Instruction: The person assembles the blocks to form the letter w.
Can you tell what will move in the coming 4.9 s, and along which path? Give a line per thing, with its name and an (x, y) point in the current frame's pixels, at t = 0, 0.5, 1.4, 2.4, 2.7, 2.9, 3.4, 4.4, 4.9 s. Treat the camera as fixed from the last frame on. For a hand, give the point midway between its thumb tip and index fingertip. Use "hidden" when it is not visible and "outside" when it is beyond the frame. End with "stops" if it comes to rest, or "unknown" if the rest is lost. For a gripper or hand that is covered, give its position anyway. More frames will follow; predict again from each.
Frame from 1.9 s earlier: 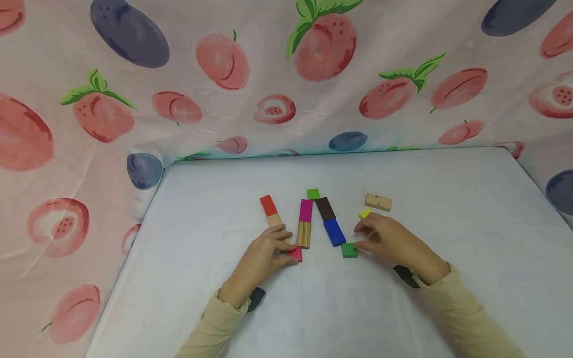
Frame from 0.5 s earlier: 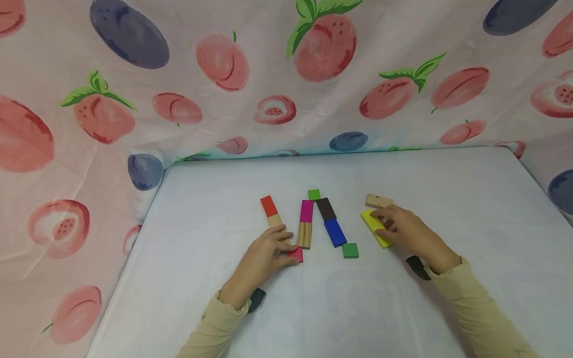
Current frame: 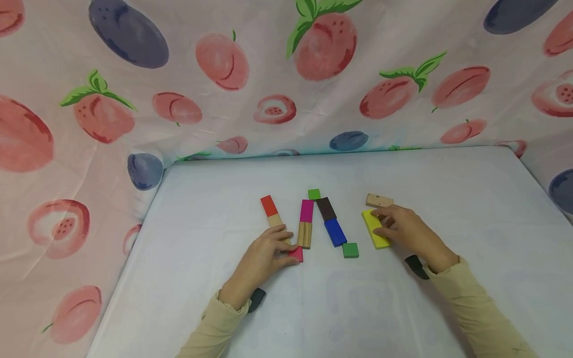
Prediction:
long yellow block: (376, 229) (372, 228) (363, 224) (359, 225) stops
right hand: (373, 224) (370, 221) (364, 217) (361, 220) (361, 220) (361, 219) (364, 216) (373, 199) (374, 200)

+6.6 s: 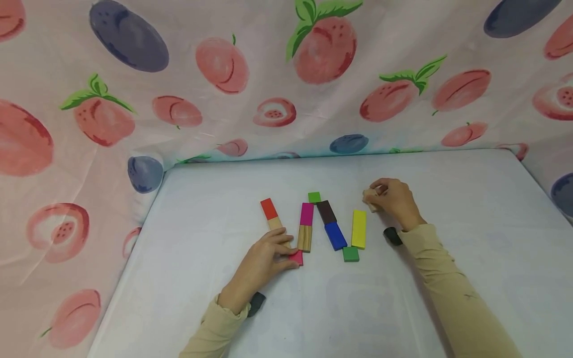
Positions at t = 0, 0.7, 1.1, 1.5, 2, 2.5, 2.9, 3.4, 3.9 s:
left hand: (298, 259) (299, 259) (299, 258) (298, 259) (298, 259) (298, 259) (299, 258) (299, 258) (295, 241)

